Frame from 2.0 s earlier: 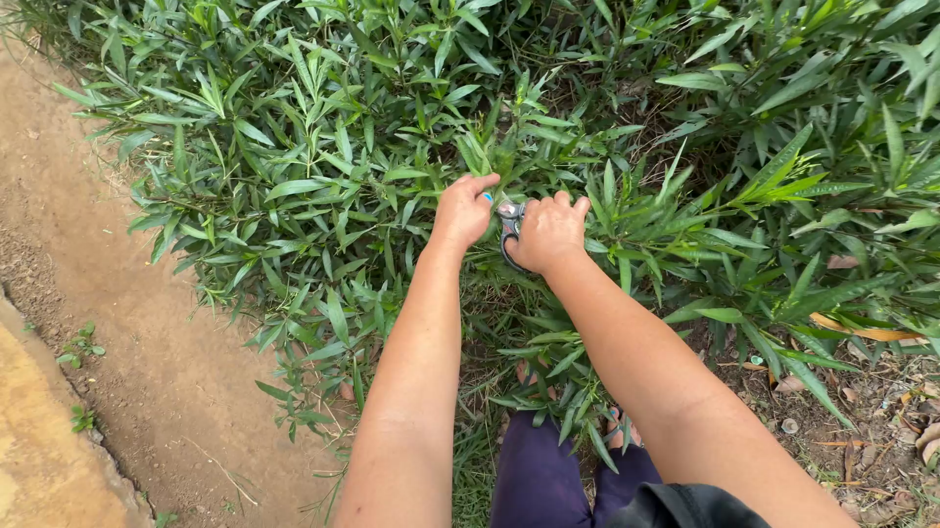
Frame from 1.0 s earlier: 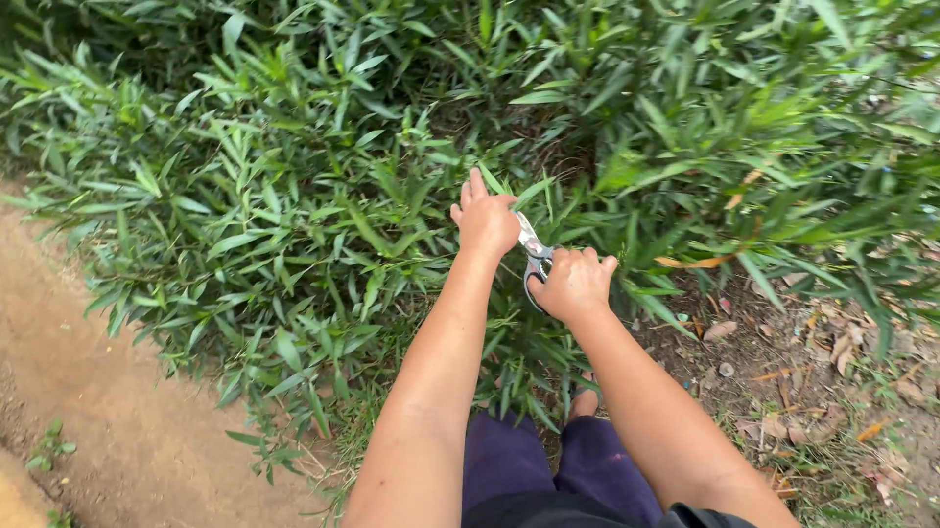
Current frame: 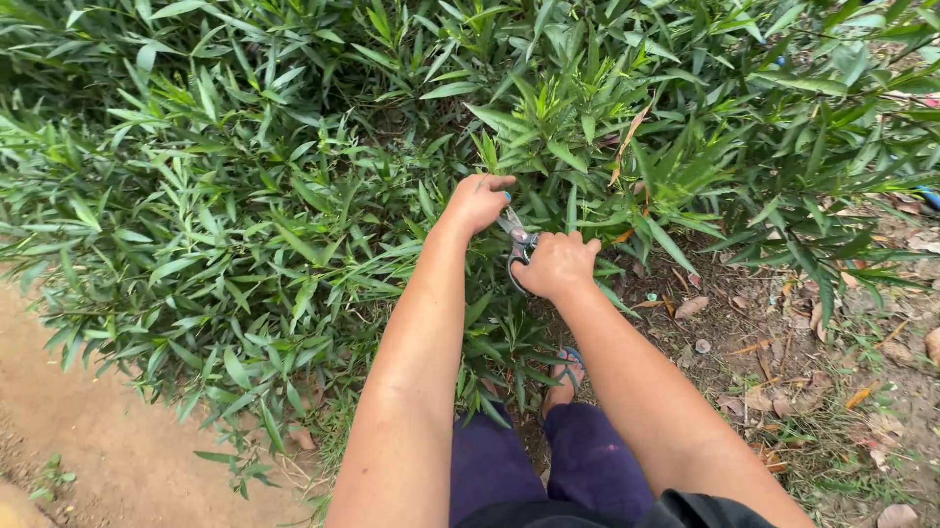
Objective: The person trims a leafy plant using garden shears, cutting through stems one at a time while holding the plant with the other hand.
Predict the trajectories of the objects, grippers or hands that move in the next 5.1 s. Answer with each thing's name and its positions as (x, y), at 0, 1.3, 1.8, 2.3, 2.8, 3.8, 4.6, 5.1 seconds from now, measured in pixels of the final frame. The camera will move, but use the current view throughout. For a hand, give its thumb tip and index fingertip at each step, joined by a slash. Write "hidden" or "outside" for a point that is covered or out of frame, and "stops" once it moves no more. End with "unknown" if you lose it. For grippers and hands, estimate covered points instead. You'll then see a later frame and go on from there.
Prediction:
garden shears with gray and black handles: (521, 243) (449, 290) (439, 293) (432, 292) (417, 287) (475, 323) (587, 309) (566, 299)
left hand: (502, 201)/(512, 178) (435, 266)/(439, 259) (382, 280)/(390, 256) (379, 279)/(385, 265) (377, 277)/(382, 264) (427, 295)/(428, 267) (544, 281)/(542, 262) (539, 283)/(537, 263)
right hand: (516, 267)/(548, 252) (450, 314)/(474, 292) (442, 316)/(465, 294) (437, 315)/(459, 290) (428, 310)/(442, 282) (481, 345)/(498, 331) (588, 336)/(613, 313) (576, 320)/(589, 306)

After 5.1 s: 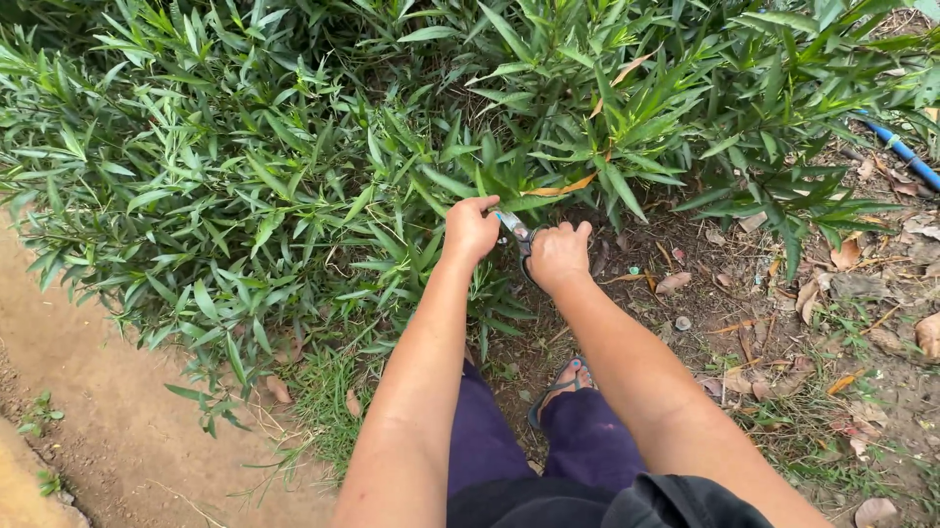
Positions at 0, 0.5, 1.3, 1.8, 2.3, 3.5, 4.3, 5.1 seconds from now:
garden shears with gray and black handles: (524, 238) (561, 239) (554, 205) (547, 207) (535, 207) (599, 230) (663, 180) (676, 193)
left hand: (494, 215)/(494, 197) (512, 223)/(522, 203) (527, 189)/(542, 170) (536, 194)/(535, 172) (493, 177)/(498, 161) (610, 177)/(592, 109) (635, 148)/(619, 145) (615, 187)/(595, 145)
right hand: (533, 259)/(547, 247) (563, 267)/(590, 246) (551, 233)/(583, 211) (543, 229)/(568, 210) (537, 230)/(561, 213) (596, 256)/(624, 241) (666, 207)/(692, 190) (680, 225)/(708, 202)

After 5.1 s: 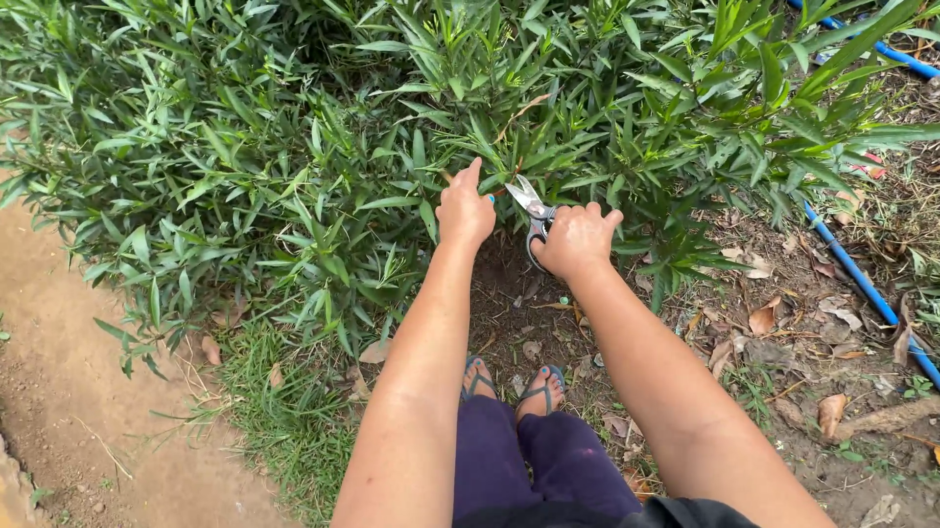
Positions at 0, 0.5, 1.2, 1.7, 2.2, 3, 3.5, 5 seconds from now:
garden shears with gray and black handles: (539, 216) (539, 203) (561, 219) (567, 222) (556, 190) (534, 202) (551, 215) (519, 230)
left hand: (488, 201)/(477, 161) (500, 179)/(506, 173) (488, 181)/(484, 143) (531, 179)/(525, 172) (522, 164)/(512, 159) (518, 173)/(508, 169) (481, 162)/(468, 131) (453, 227)/(456, 221)
right hand: (537, 244)/(567, 229) (534, 231)/(564, 216) (553, 236)/(579, 231) (563, 247)/(586, 240) (550, 209)/(567, 210) (536, 223)/(552, 214) (550, 240)/(572, 230) (524, 253)/(541, 238)

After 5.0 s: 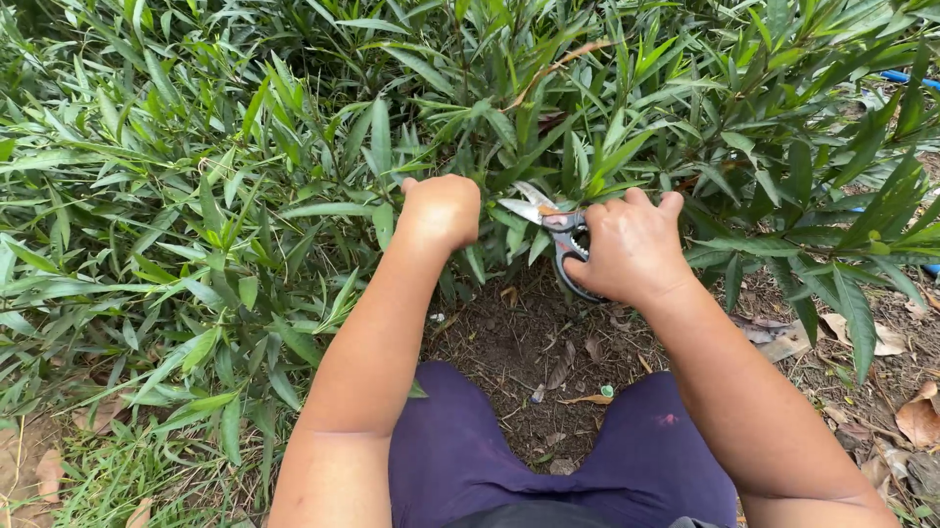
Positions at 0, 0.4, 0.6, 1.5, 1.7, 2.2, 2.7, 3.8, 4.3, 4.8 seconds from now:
garden shears with gray and black handles: (561, 223) (548, 221) (536, 218) (612, 253) (634, 253) (600, 209) (582, 189) (563, 149) (598, 100) (583, 94)
left hand: (451, 228)/(456, 223) (437, 192)/(443, 191) (443, 188)/(449, 185) (620, 203)/(624, 157) (590, 159)/(593, 157) (572, 156)/(573, 150) (554, 129)/(553, 122) (539, 86)/(526, 80) (471, 22)/(465, 38) (535, 6)/outside
right hand: (573, 261)/(601, 235) (559, 263)/(587, 230) (549, 260)/(579, 224) (614, 282)/(646, 268) (640, 292)/(674, 280) (598, 246)/(634, 229) (582, 222)/(608, 211) (568, 180)/(595, 172) (599, 142)/(635, 131) (582, 134)/(619, 119)

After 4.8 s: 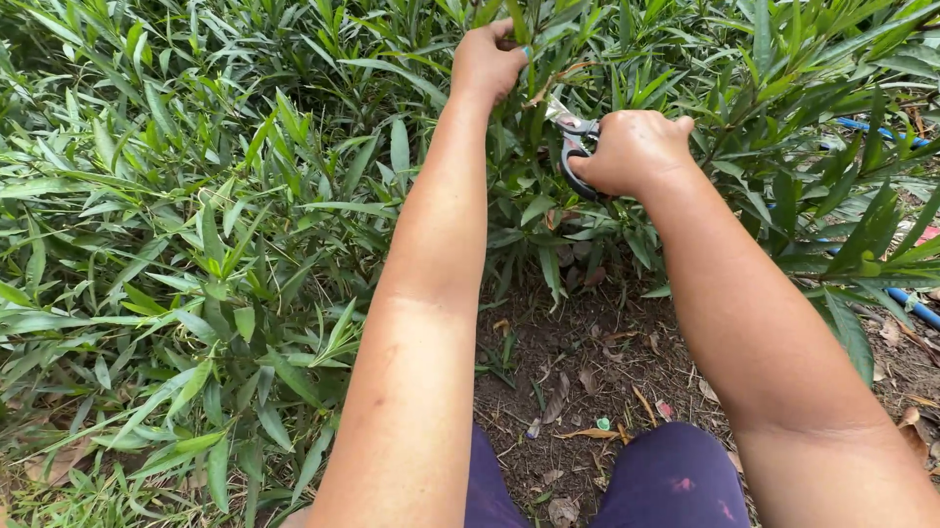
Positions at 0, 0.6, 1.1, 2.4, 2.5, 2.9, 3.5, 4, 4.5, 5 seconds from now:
garden shears with gray and black handles: (576, 131) (542, 124) (541, 150) (512, 169) (520, 163) (541, 162) (538, 184) (514, 183) (502, 173) (521, 200)
left hand: (527, 52)/(521, 25) (507, 62)/(496, 46) (474, 61)/(447, 44) (447, 48)/(441, 71) (429, 46)/(421, 64) (527, 172)/(521, 108) (480, 118)/(472, 115) (464, 118)/(450, 127) (470, 123)/(456, 132) (431, 165)/(413, 131)
right hand: (576, 167)/(610, 154) (539, 151)/(573, 144) (544, 178)/(567, 162) (517, 185)/(539, 182) (523, 189)/(551, 180) (539, 189)/(572, 180) (537, 223)/(572, 205) (514, 220)/(551, 199) (511, 207)/(539, 186) (531, 235)/(559, 216)

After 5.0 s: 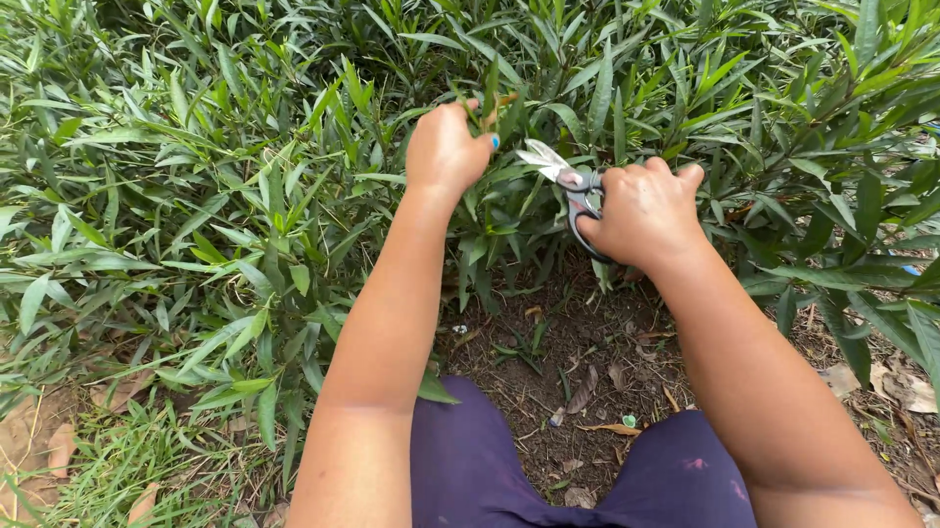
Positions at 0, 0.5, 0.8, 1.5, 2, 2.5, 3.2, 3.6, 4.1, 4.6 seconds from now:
garden shears with gray and black handles: (577, 185) (521, 225) (507, 233) (525, 288) (488, 248) (472, 263) (372, 280) (356, 274) (363, 267) (379, 274)
left hand: (490, 142)/(475, 106) (437, 201)/(434, 176) (422, 199)/(419, 187) (428, 212)/(425, 209) (454, 219)/(452, 210) (430, 231)/(413, 219) (321, 315)/(314, 294) (337, 325)/(329, 323) (339, 271)/(335, 264) (355, 363)/(332, 379)
right hand: (584, 221)/(615, 205) (533, 259)/(558, 230) (519, 268)/(544, 239) (549, 323)/(567, 297) (505, 277)/(529, 250) (492, 290)/(508, 269) (398, 310)/(407, 270) (383, 302)/(390, 262) (387, 292)/(394, 255) (404, 298)/(414, 261)

